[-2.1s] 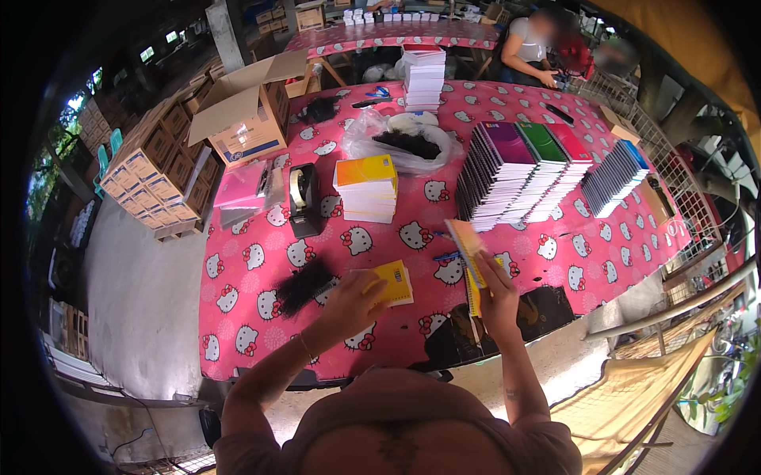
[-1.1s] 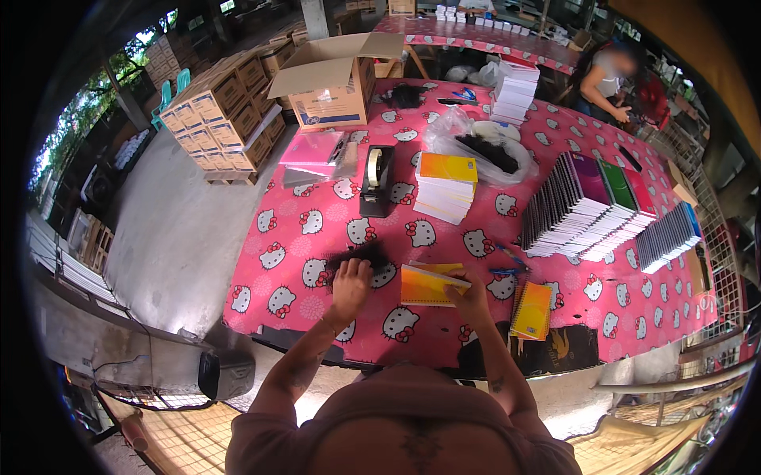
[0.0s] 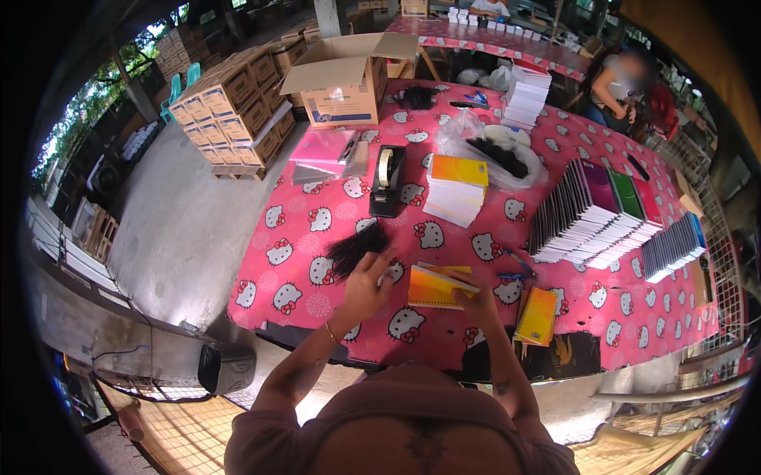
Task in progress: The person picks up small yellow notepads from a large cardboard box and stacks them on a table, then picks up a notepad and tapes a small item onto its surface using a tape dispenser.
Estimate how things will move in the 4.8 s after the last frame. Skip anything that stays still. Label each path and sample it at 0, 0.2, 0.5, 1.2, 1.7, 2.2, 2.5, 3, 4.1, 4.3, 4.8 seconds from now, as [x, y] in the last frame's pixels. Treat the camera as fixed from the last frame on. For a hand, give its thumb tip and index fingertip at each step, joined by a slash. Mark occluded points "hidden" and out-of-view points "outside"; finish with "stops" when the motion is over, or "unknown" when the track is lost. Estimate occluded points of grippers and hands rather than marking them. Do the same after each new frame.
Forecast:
black spiral binding coil: [383, 268] [390, 272] [392, 268] [407, 250] [413, 252] [438, 247] [445, 255] [451, 257] [457, 269] [457, 274] [458, 277]
left hand: [388, 274]/[390, 257] [392, 280]/[401, 265] [394, 274]/[400, 261] [426, 285]/[427, 246] [442, 275]/[429, 226] [441, 303]/[439, 259] [450, 305]/[446, 255] [455, 310]/[456, 254] [473, 294]/[476, 259] [469, 287]/[476, 271] [465, 291]/[478, 276]
right hand: [452, 291]/[449, 275] [453, 292]/[448, 276] [453, 290]/[448, 277] [459, 292]/[455, 277] [461, 289]/[457, 274] [470, 295]/[466, 277] [463, 291]/[458, 275] [456, 294]/[452, 277] [460, 287]/[471, 251] [460, 291]/[476, 246] [491, 296]/[490, 284]

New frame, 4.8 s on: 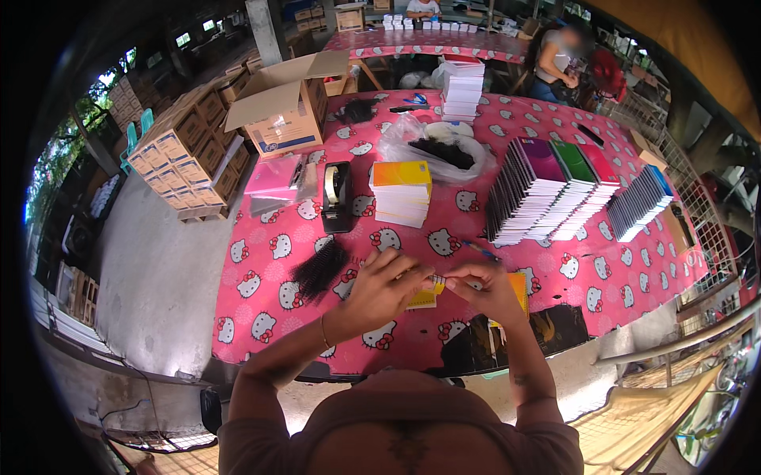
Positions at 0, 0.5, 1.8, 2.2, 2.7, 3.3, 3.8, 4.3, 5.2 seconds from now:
yellow spiral notepad: [411, 285] [421, 265] [510, 299] stops
yellow spiral notepad: hidden [419, 294] [405, 290] [407, 288] [407, 285] [411, 287] [421, 281] [415, 281] [405, 279]
black spiral binding coil: [419, 277] [423, 259] [494, 302] stops
black spiral binding coil: hidden hidden hidden [346, 283] [353, 282] [356, 277] [381, 253] [387, 252] [404, 269]
left hand: [420, 288]/[429, 271] [431, 275]/[431, 261] [354, 290]/[352, 278] [355, 280]/[355, 273] [366, 285]/[365, 272] [375, 291]/[378, 270] [409, 308]/[390, 261] [407, 300]/[390, 251] [435, 297]/[422, 240]
right hand: [449, 288]/[446, 277] [446, 296]/[461, 263] [414, 293]/[416, 282] [417, 296]/[416, 283] [417, 291]/[414, 280] [419, 293]/[416, 281] [420, 284]/[419, 270] [418, 283]/[416, 268] [419, 283]/[428, 246]

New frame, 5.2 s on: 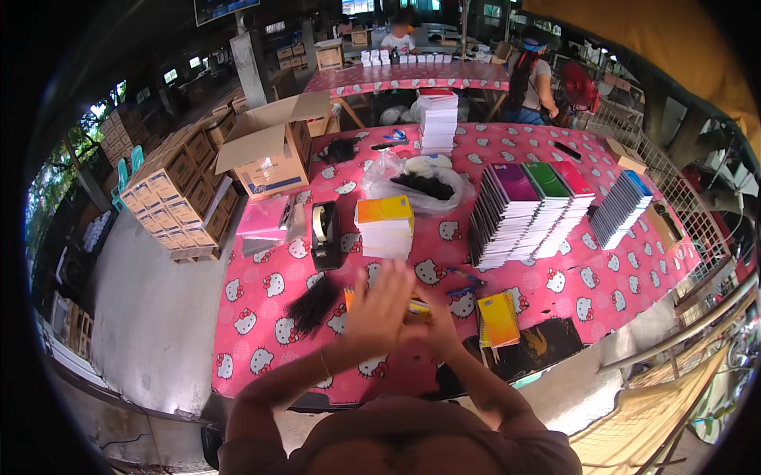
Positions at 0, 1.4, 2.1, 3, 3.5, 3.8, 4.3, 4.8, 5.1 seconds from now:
yellow spiral notepad: [390, 308] [408, 309] [436, 301] [498, 318] stops
yellow spiral notepad: hidden hidden [439, 332] [398, 317] [389, 318] [396, 315] [390, 320] [394, 322] [406, 307]
black spiral binding coil: [388, 297] [408, 303] [461, 294] [483, 321] [489, 321] stops
black spiral binding coil: hidden hidden hidden hidden hidden hidden hidden [331, 313] [348, 304]
left hand: [420, 321]/[403, 270] [417, 314]/[423, 299] [413, 312]/[416, 299] [379, 327]/[388, 317] [375, 331]/[380, 312] [347, 320]/[345, 304] [329, 326]/[328, 311] [336, 316]/[337, 307] [354, 310]/[353, 300]
right hand: [404, 311]/[410, 276] [441, 311]/[438, 304] [451, 320]/[456, 293] [493, 330]/[485, 324] [402, 328]/[405, 316] [403, 323]/[398, 313] [400, 327]/[396, 315] [404, 327]/[399, 316] [416, 312]/[412, 302]

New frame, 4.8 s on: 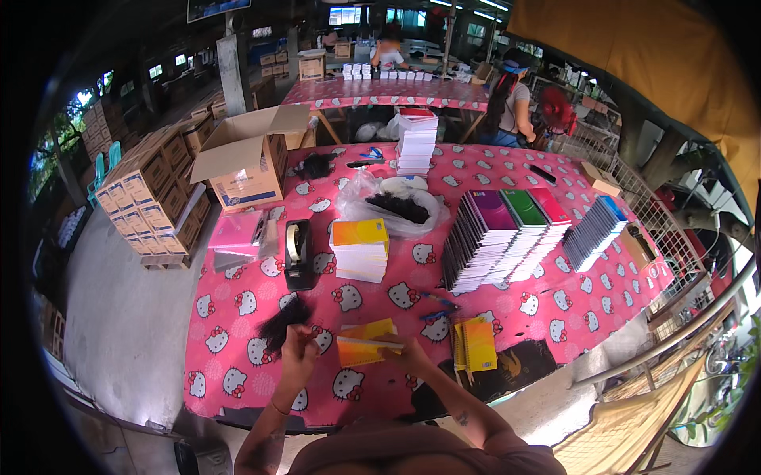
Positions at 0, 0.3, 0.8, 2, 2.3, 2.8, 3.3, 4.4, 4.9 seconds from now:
yellow spiral notepad: [370, 346] [382, 331] [385, 334] [380, 341] [373, 349] [376, 343] [367, 337] [366, 333] [358, 331]
black spiral binding coil: [307, 336] [324, 329] [332, 320] [339, 329] [332, 330] [354, 324] [350, 322] [362, 322] [361, 322]
left hand: [312, 338]/[313, 330] [332, 335]/[331, 325] [340, 329]/[341, 318] [354, 342]/[346, 318] [344, 337]/[342, 322] [362, 350]/[343, 315] [369, 352]/[345, 309] [385, 353]/[373, 310] [402, 361]/[390, 315]
right hand: [380, 351]/[375, 340] [392, 337]/[389, 326] [395, 342]/[391, 329] [390, 348]/[384, 335] [386, 351]/[380, 340] [383, 348]/[378, 333] [379, 344]/[374, 332] [374, 341]/[368, 329] [376, 344]/[371, 325]

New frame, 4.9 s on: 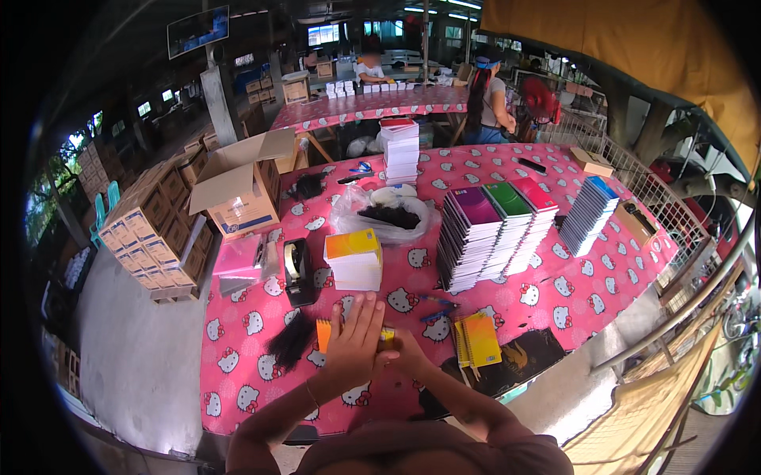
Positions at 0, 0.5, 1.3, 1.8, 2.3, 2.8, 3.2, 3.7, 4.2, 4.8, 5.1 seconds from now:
yellow spiral notepad: [356, 336] [364, 336] [368, 338] [370, 337] [381, 343] [444, 332] [479, 340] [480, 346] stops
yellow spiral notepad: hidden hidden hidden [389, 353] [389, 353] [376, 344] [374, 345] [370, 345] stops
black spiral binding coil: [354, 325] [363, 326] [371, 330] [378, 330] [387, 338] [461, 326] [463, 344] stops
left hand: [400, 361]/[383, 318] [379, 339]/[377, 327] [385, 335]/[382, 323] [382, 343]/[380, 331] [389, 349]/[391, 337] [377, 364]/[376, 349] [360, 363]/[363, 350] [356, 355]/[353, 334] [304, 353]/[299, 344] [301, 348]/[296, 337] [320, 349]/[318, 341]
right hand: [375, 347]/[369, 330] [372, 343]/[378, 299] [378, 343]/[379, 298] [401, 335]/[398, 330] [400, 339]/[407, 330] [450, 334]/[450, 320] [469, 359]/[460, 354] [380, 355]/[379, 341] [380, 351]/[380, 338] [380, 354]/[374, 344] [378, 352]/[373, 342]

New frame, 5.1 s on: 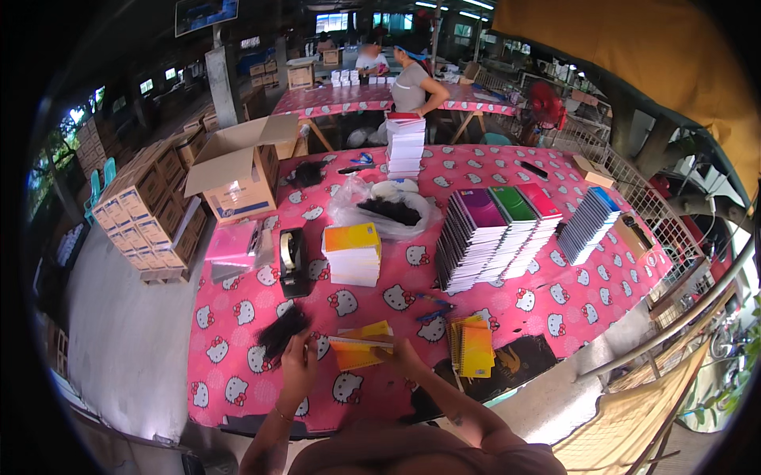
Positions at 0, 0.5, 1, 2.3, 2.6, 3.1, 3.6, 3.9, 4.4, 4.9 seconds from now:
yellow spiral notepad: [361, 346] [364, 341] [373, 327] [375, 332] [376, 333] [368, 334] [368, 325] [361, 326] [367, 337] [371, 336]
black spiral binding coil: [306, 347] [312, 346] [321, 322] [336, 306] [351, 310] [351, 315] [365, 312] [363, 313] [368, 322] [379, 328]
left hand: [313, 344]/[312, 336] [319, 344]/[319, 336] [323, 328]/[323, 318] [364, 345]/[342, 307] [366, 354]/[344, 312] [371, 354]/[352, 311] [386, 351]/[369, 302] [395, 363]/[381, 314] [379, 329]/[376, 316] [381, 336]/[382, 323]
right hand: [373, 350]/[367, 339] [374, 347]/[370, 336] [387, 332]/[381, 319] [386, 338]/[380, 323] [381, 339]/[375, 323] [372, 345]/[367, 332] [373, 338]/[367, 321] [374, 338]/[371, 310] [376, 338]/[385, 292] [405, 330]/[400, 322]

